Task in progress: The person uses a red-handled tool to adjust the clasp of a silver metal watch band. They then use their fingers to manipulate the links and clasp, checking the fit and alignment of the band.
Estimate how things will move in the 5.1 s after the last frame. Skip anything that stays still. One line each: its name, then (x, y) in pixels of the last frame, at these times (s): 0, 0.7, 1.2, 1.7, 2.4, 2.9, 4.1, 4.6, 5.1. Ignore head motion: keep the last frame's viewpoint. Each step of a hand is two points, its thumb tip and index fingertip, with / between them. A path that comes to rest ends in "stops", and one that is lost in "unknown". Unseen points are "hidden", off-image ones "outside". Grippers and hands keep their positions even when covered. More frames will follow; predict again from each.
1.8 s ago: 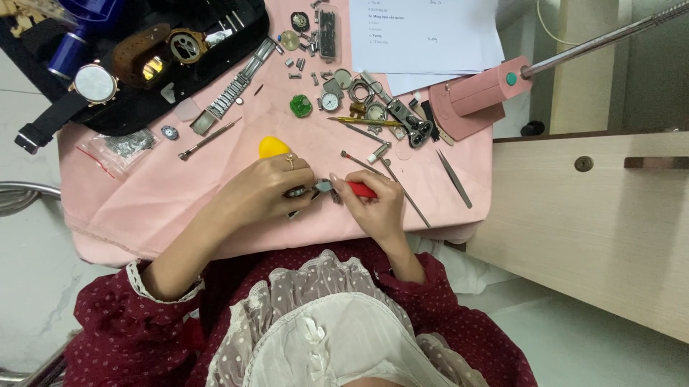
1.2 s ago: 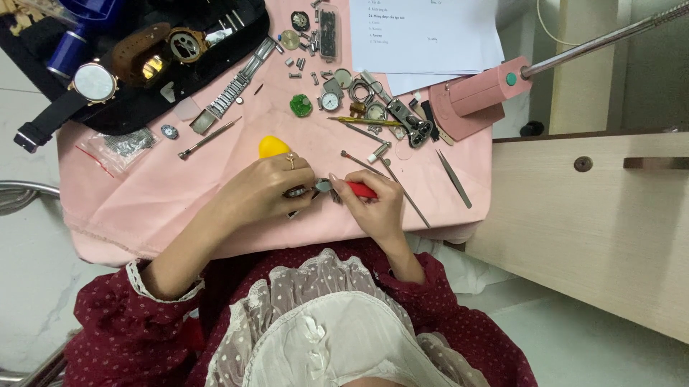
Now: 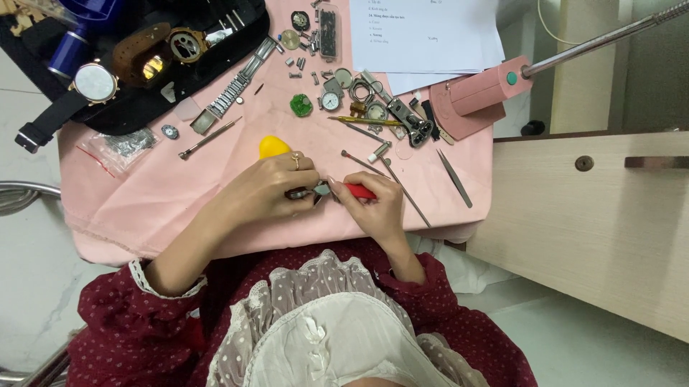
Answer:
red-handled case knife: (355, 190) (356, 190) (355, 191) (353, 191) (355, 185) (339, 209) (341, 208) (347, 197) (352, 209)
left hand: (312, 197)/(310, 195) (312, 195)/(307, 195) (314, 196)/(313, 191) (311, 201)/(314, 186) (313, 199)/(314, 192) (302, 196)/(303, 173) (299, 196)/(311, 176) stops
right hand: (332, 183)/(342, 188) (332, 183)/(342, 188) (330, 184)/(341, 187) (329, 184)/(340, 189) (318, 192)/(328, 170) (325, 191)/(318, 188) (317, 192)/(316, 177) (321, 185)/(320, 178) (324, 185)/(329, 182)

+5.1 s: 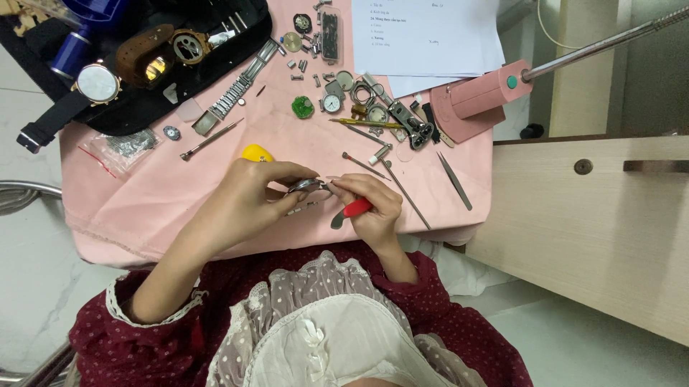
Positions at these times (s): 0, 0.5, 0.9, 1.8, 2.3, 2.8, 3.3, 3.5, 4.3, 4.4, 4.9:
red-handled case knife: (354, 210) (355, 226) (355, 227) (360, 228) (347, 228) (340, 232) (339, 219) (340, 218) (336, 221) stops
right hand: (326, 186)/(331, 183) (334, 195)/(339, 196) (336, 196)/(341, 197) (332, 198)/(337, 198) (333, 195)/(326, 194) (330, 205)/(316, 192) (322, 203)/(320, 183) stops

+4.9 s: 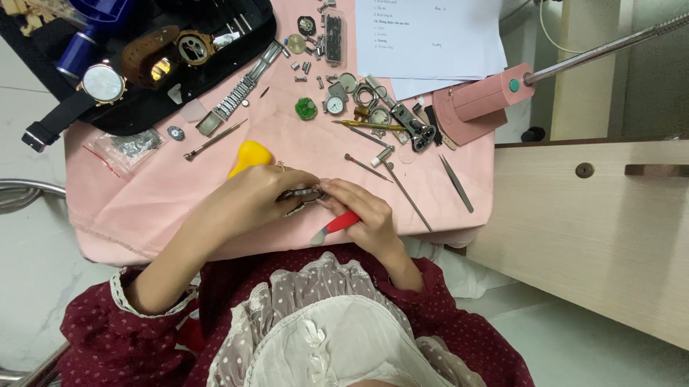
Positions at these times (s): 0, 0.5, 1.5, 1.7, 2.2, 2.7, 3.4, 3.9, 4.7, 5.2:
red-handled case knife: (339, 224) (326, 215) (346, 206) (345, 205) (339, 198) (334, 192) (344, 203) (362, 177) (381, 173) (391, 173)
silver watch with metal link band: (306, 197) (298, 193) (314, 205) (311, 203) (308, 197) (310, 196) (303, 219) (318, 184) (322, 171) (329, 167)
left hand: (297, 202)/(315, 184) (293, 200)/(303, 186) (293, 205)/(314, 187) (296, 200)/(316, 183) (296, 190)/(317, 170) (295, 192)/(320, 173) (283, 219)/(292, 201) (306, 188)/(314, 170) (323, 177)/(330, 163) (327, 178)/(336, 154)
right hand: (322, 200)/(319, 187) (313, 192)/(313, 185) (329, 182)/(333, 182) (328, 181)/(332, 180) (329, 175)/(331, 172) (328, 174)/(332, 166) (324, 195)/(324, 182) (348, 182)/(337, 163) (358, 167)/(346, 158) (365, 160)/(353, 155)

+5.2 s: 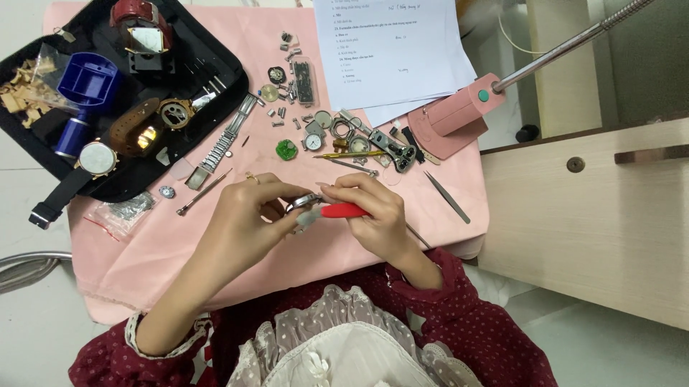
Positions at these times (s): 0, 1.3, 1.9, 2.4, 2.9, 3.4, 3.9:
red-handled case knife: (338, 211) (359, 225) (370, 205) stops
silver watch with metal link band: (304, 205) (305, 211) (319, 224) (313, 216) (307, 214) (300, 214) (301, 211)
left hand: (302, 216)/(309, 192) (300, 226)/(300, 186) (287, 243)/(301, 202) (293, 223)/(300, 194) (292, 214)/(303, 190) (281, 211)/(285, 193) (282, 208)/(292, 191)
right hand: (339, 193)/(324, 190) (349, 215)/(347, 196) (380, 212)/(392, 174) (324, 212)/(328, 201) (316, 206)/(313, 202) (314, 202)/(311, 198) (312, 201)/(307, 199)

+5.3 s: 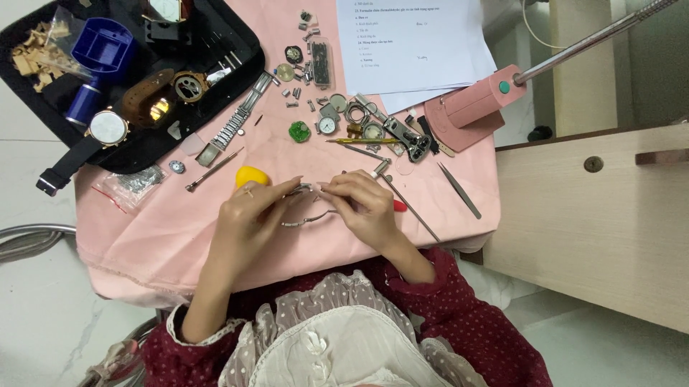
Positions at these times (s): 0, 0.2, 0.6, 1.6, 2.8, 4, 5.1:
silver watch with metal link band: (306, 202) (300, 209) (298, 209) (300, 210) (302, 216) stops
left hand: (285, 203)/(298, 184) (278, 210)/(291, 189) (277, 208)/(289, 189) (279, 208)/(292, 189) (281, 224)/(275, 204) (303, 212)/(310, 216) (283, 215)/(287, 217)
right hand: (321, 193)/(321, 191) (314, 201)/(313, 201) (309, 207)/(306, 205) (314, 209)/(310, 203) (317, 204)/(326, 193) (317, 214)/(327, 212) (319, 215)/(321, 214)

